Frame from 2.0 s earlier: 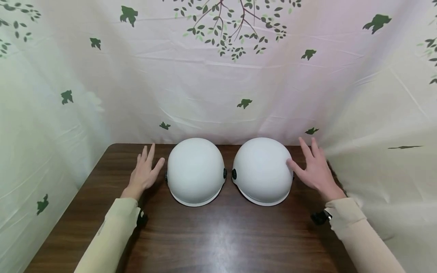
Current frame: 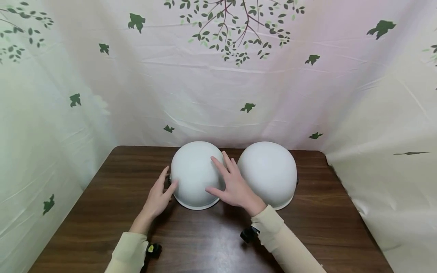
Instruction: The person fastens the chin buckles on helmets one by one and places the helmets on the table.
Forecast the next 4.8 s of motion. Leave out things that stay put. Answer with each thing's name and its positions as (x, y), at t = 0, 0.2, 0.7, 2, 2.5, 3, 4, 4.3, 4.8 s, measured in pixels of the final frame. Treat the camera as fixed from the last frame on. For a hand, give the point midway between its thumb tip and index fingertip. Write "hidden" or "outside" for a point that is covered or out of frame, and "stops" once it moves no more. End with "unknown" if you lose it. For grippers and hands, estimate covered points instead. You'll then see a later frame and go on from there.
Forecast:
white helmet with black lining and chin strap: (199, 175) (199, 175) (199, 175) (197, 171) (196, 170) stops
left hand: (175, 174) (175, 175) (179, 176) (176, 171) (176, 171) (176, 169) (175, 166) (175, 165) (179, 166)

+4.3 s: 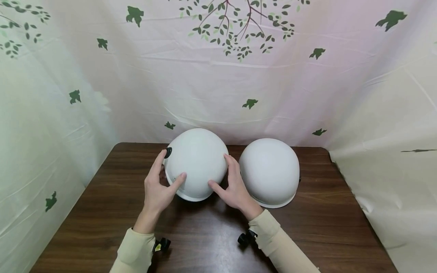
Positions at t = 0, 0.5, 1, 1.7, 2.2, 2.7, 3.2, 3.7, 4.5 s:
white helmet with black lining and chin strap: (197, 165) (196, 164) (196, 165) (197, 165) (197, 165) (198, 164) (200, 164) (203, 165) (208, 164)
left hand: (176, 163) (180, 164) (183, 166) (187, 166) (187, 165) (188, 165) (191, 166) (196, 168) (201, 173)

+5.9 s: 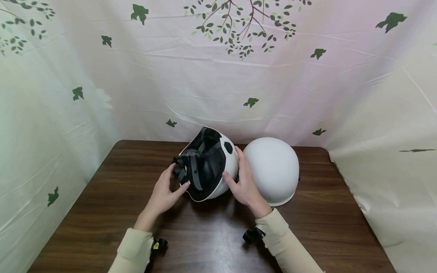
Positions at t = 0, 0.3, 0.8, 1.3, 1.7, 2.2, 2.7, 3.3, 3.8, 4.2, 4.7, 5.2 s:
left hand: (183, 174) (182, 173) (181, 172) (180, 170) (179, 168) (179, 165) (177, 164) (178, 164) (175, 163) (173, 159) (170, 154) (161, 147)
right hand: (232, 159) (234, 159) (234, 161) (234, 164) (234, 166) (233, 168) (232, 169) (234, 165) (228, 152) (217, 142) (201, 135) (191, 130)

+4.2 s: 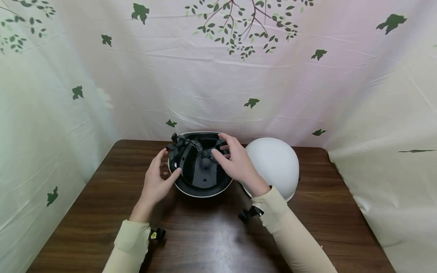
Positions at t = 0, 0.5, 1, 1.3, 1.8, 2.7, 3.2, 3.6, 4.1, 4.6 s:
left hand: (174, 159) (170, 154) (161, 147) (164, 143) (165, 139) (169, 138) (174, 139) (176, 139) (179, 140) (185, 139)
right hand: (218, 142) (202, 135) (191, 131) (187, 132) (187, 136) (198, 145) (205, 148) (208, 148) stops

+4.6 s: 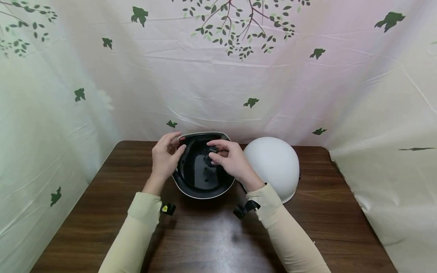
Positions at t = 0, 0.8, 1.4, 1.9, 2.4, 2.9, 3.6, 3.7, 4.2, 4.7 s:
left hand: (185, 139) (193, 146) (197, 148) (199, 150) (201, 152) (202, 153) (203, 153) (203, 154) (204, 156) (204, 159)
right hand: (210, 150) (214, 154) (212, 152) (211, 153) (210, 153) (210, 151) (208, 152) (208, 153) (208, 156) (207, 160)

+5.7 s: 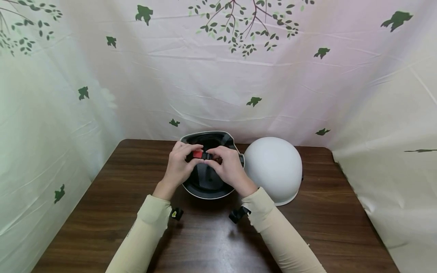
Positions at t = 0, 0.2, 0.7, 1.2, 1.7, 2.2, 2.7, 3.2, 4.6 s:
left hand: (205, 154) (207, 155) (208, 155) (208, 155) (209, 156) (209, 158) (195, 158) (185, 160) (180, 162)
right hand: (208, 158) (208, 158) (208, 158) (208, 158) (208, 158) (213, 158) (229, 151) (241, 153) (235, 163)

